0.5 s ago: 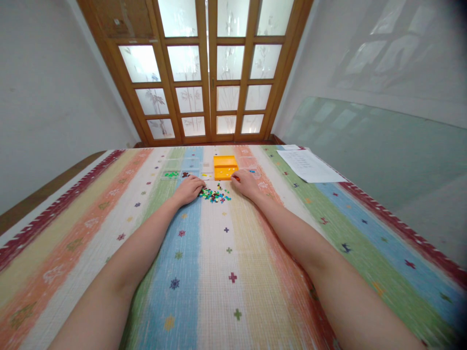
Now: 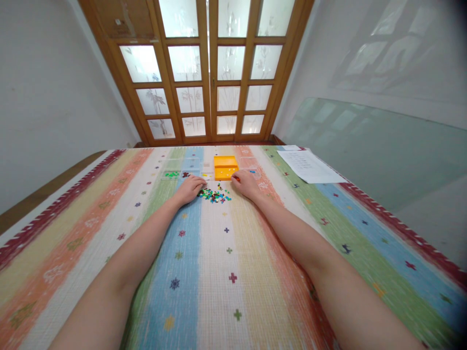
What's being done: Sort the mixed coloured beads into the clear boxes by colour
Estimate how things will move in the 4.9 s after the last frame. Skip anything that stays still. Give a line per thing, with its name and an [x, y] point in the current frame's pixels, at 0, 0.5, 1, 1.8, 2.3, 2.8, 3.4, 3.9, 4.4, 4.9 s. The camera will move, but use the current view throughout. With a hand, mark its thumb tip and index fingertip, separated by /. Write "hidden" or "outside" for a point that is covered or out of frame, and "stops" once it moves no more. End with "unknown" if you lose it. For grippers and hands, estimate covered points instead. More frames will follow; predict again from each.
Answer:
left hand: [203, 185]/[208, 187] [176, 172]/[182, 169] [177, 174]/[183, 171] [219, 198]/[223, 188] [223, 203]/[230, 196] [214, 196]/[216, 184] [209, 191]/[212, 185] [206, 188]/[209, 187] [206, 188]/[209, 188] [211, 193]/[215, 192]
right hand: [234, 178]/[233, 181] [221, 189]/[220, 188] [220, 191]/[218, 192] [233, 174]/[231, 176] [234, 172]/[232, 173] [219, 202]/[217, 188] [219, 191]/[218, 186] [215, 195]/[215, 195] [217, 194]/[214, 194] [223, 186]/[222, 187]

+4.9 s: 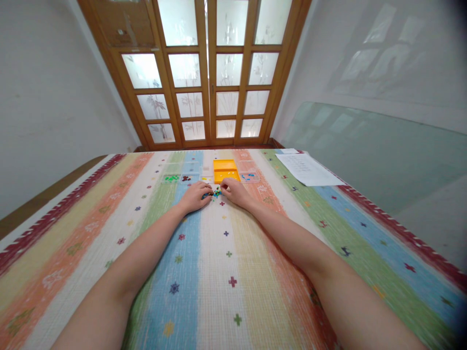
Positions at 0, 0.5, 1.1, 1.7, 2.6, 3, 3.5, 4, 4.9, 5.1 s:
left hand: [211, 197]/[215, 195] [214, 202]/[214, 203] [212, 198]/[216, 197] [216, 201]/[222, 191] [217, 197]/[221, 193] [218, 197]/[222, 193] [214, 193]/[220, 188] [173, 173]/[178, 172] [193, 187]/[195, 188] [196, 191]/[198, 191]
right hand: [223, 189]/[221, 190] [228, 183]/[223, 185] [233, 179]/[230, 173] [223, 187]/[222, 189] [226, 184]/[223, 186] stops

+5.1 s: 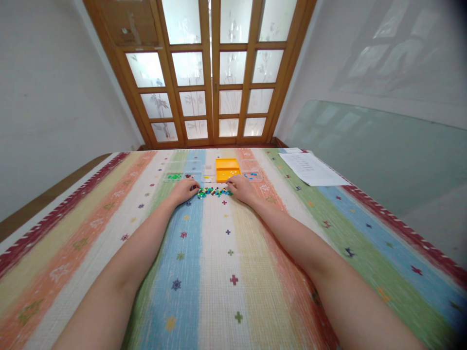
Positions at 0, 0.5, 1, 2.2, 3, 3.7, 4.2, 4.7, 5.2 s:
left hand: [199, 190]/[200, 189] [198, 193]/[199, 193] [198, 194]/[200, 193] [195, 189]/[196, 188] [186, 177]/[187, 173] [196, 195]/[196, 194] [182, 176]/[181, 175] [169, 174]/[169, 171] [178, 177]/[180, 172]
right hand: [229, 184]/[227, 186] [228, 184]/[226, 186] [229, 184]/[226, 187] [228, 185]/[226, 187] [228, 185]/[226, 186] [230, 184]/[228, 186] [234, 193]/[230, 193] [231, 193]/[228, 194] [230, 192]/[228, 193]

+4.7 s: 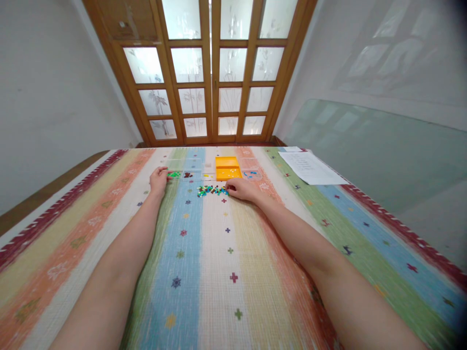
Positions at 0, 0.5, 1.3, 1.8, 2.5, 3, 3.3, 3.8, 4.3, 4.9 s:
left hand: [168, 172]/[168, 169] [178, 175]/[179, 170] [202, 187]/[206, 187] [203, 188]/[206, 188] [204, 188]/[207, 189] [204, 188]/[207, 188] [204, 188]/[206, 188] [200, 196]/[199, 195] [201, 196]/[203, 196] [199, 188]/[204, 187]
right hand: [230, 191]/[228, 192] [230, 191]/[228, 191] [251, 170]/[250, 170] [218, 192]/[214, 188] [216, 196]/[213, 196] [217, 196]/[214, 196] [219, 191]/[217, 191] [236, 177]/[232, 174] [233, 178]/[228, 175] [232, 180]/[227, 180]

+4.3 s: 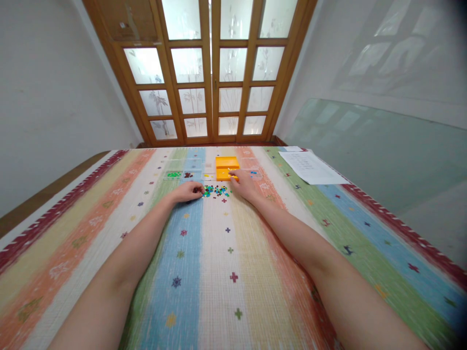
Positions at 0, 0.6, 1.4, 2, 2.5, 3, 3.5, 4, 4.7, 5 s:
left hand: [201, 196]/[203, 195] [200, 188]/[204, 187] [200, 188]/[202, 188] [191, 179]/[193, 178] [168, 173]/[168, 171] [167, 173]/[167, 172] [168, 173]/[168, 173] [196, 188]/[196, 189] [200, 195]/[202, 195] [191, 180]/[191, 179]
right hand: [233, 178]/[229, 175] [232, 180]/[228, 180] [231, 181]/[227, 183] stops

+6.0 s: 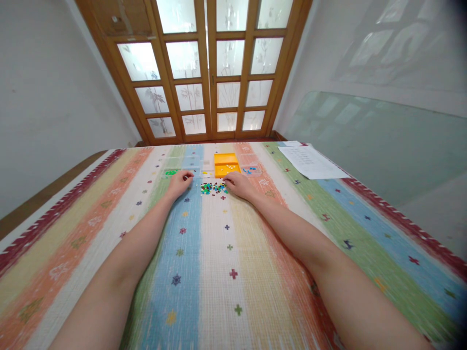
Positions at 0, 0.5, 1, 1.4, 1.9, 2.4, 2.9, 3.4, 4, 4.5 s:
left hand: [192, 179]/[193, 177] [197, 186]/[198, 187] [204, 183]/[204, 183] [214, 184]/[213, 184] [215, 184]/[213, 185] [207, 183]/[208, 184] stops
right hand: [226, 181]/[223, 182] [226, 181]/[223, 182] [226, 181]/[222, 182] [218, 185]/[217, 185] [218, 185]/[218, 185] [237, 171]/[235, 171] [232, 175]/[230, 174] [226, 184]/[223, 185] stops

